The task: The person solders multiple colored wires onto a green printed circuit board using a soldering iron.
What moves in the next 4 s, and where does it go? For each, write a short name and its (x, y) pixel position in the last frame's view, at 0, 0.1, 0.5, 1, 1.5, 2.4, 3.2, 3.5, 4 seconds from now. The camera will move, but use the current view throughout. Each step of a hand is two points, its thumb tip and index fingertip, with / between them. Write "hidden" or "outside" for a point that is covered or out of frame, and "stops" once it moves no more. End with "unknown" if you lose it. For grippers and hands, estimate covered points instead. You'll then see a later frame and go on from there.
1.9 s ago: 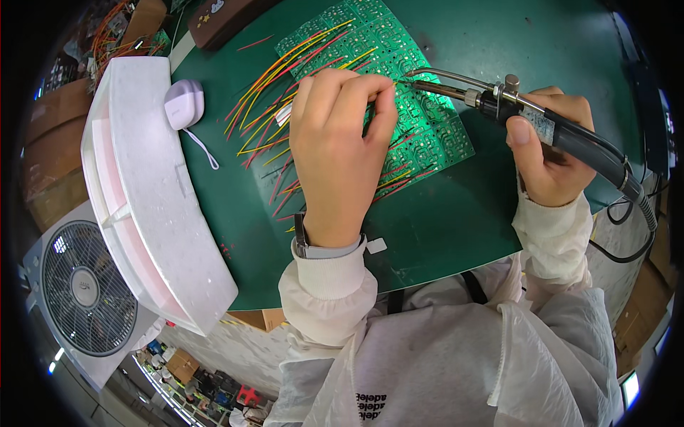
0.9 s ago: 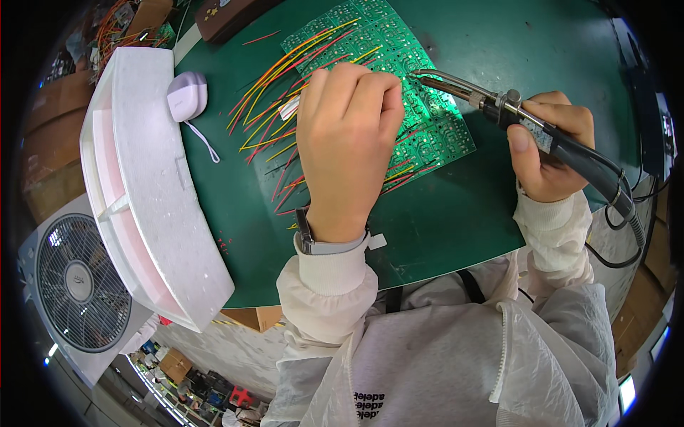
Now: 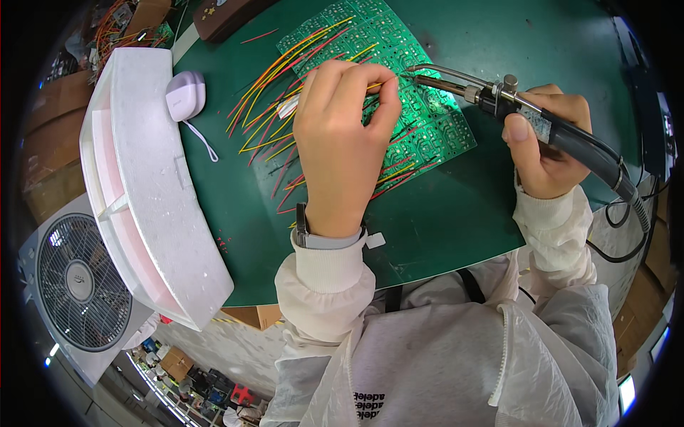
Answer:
soldering iron with black handle: (529, 117) (529, 118) (529, 117) (528, 118) (561, 91) (542, 78) (547, 80) (540, 79) (540, 90)
yellow wire: hidden hidden hidden hidden hidden hidden hidden (106, 146) (80, 167)
right hand: (502, 118)/(528, 98) (502, 120)/(528, 99) (503, 118)/(529, 101) (502, 118)/(529, 101) (539, 89)/(566, 82) (518, 71)/(536, 61) (523, 66)/(539, 60) (517, 64)/(531, 58) (513, 73)/(528, 66)

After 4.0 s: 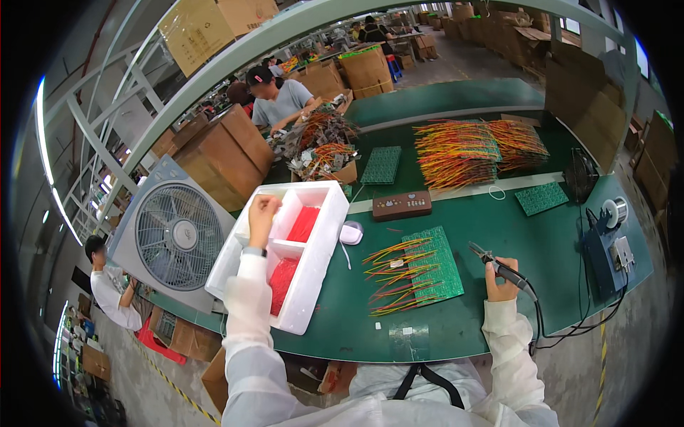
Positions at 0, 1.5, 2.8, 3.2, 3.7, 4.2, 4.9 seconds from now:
soldering iron with black handle: (502, 270) (491, 271) (489, 268) (493, 267) stops
yellow wire: (274, 203) hidden hidden hidden hidden hidden (426, 264)
left hand: (275, 203)/(275, 204) (407, 283)/(420, 277) unknown

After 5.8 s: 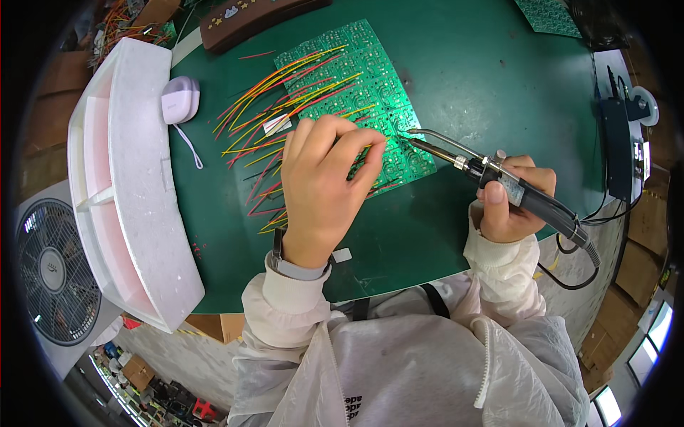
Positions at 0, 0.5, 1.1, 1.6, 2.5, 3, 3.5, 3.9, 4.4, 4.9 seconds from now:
soldering iron with black handle: (502, 183) (498, 182) (500, 174) (499, 175) (534, 170) (526, 152) (499, 140) (513, 136) (508, 145) (501, 146)
yellow wire: hidden hidden hidden hidden hidden hidden hidden (96, 141) (165, 152) (370, 197)
left hand: (372, 146)/(373, 141) (370, 147)/(374, 141) (376, 147)/(376, 139) (376, 146)/(376, 142) (379, 146)/(381, 142) (298, 192)/(291, 172) (102, 145)/(100, 144) (99, 139)/(100, 139) (144, 244)/(144, 231) (384, 198)/(376, 192)
right hand: (482, 182)/(511, 170) (475, 183)/(503, 168) (478, 178)/(503, 163) (474, 179)/(501, 160) (526, 177)/(546, 161) (507, 146)/(533, 132) (487, 130)/(506, 121) (498, 130)/(516, 122) (486, 132)/(509, 121) (480, 135)/(500, 125)

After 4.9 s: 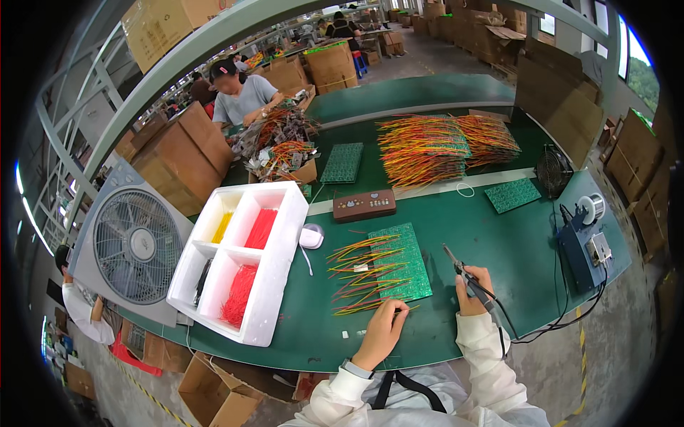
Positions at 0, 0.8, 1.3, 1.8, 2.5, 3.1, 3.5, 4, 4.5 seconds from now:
soldering iron with black handle: (470, 281) (481, 276) (488, 274) (488, 274) (485, 277) stops
green circuit board with wires: (399, 264) (399, 264) (399, 264) (400, 249) stops
yellow wire: (399, 312) (405, 297) hidden hidden hidden hidden hidden hidden hidden
left hand: (406, 312)/(402, 309) (411, 297)/(408, 294) (404, 275)/(401, 272) (416, 287)/(414, 285) stops
right hand: (459, 277)/(468, 269) (467, 273)/(476, 264) (474, 270)/(483, 262) (474, 269)/(483, 260) (472, 272)/(481, 265) (471, 278)/(482, 271) stops

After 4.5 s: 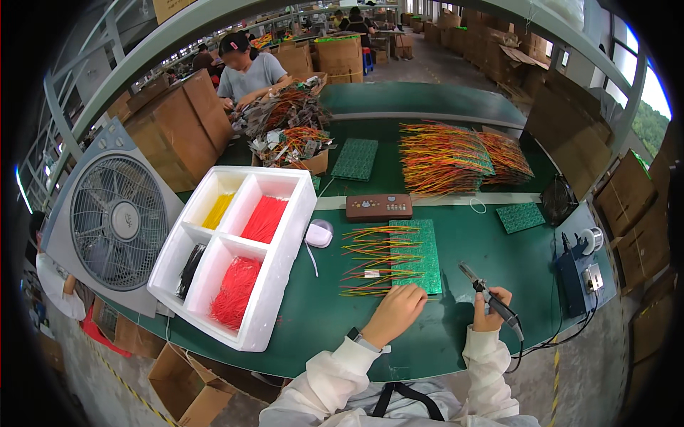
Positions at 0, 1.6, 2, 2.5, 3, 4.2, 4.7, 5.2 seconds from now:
soldering iron with black handle: (491, 299) (481, 306) stops
right hand: (479, 295)/(492, 290) (471, 304)/(486, 303) (468, 305)/(482, 303) stops

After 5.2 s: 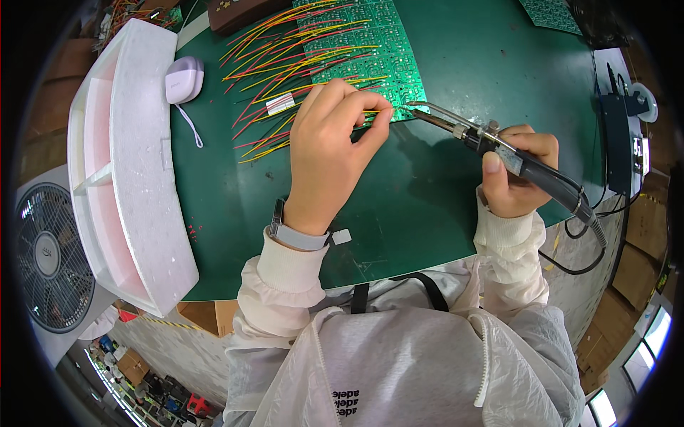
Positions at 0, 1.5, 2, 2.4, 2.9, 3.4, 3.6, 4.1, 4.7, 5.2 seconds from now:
soldering iron with black handle: (502, 154) (523, 135) (513, 131) (514, 124) stops
green circuit board with wires: (360, 58) (360, 58) (360, 58) (360, 58) (360, 58) (360, 58) (360, 58) (362, 51) (393, 98) (399, 105)
red wire: hidden hidden hidden (131, 77) (116, 4) outside outside (317, 0) (283, 37) (284, 36)
right hand: (479, 155)/(513, 141) (503, 112)/(521, 109) (495, 108)/(514, 106) (494, 104)/(512, 102) (495, 103)/(516, 104) (492, 101)/(510, 100) stops

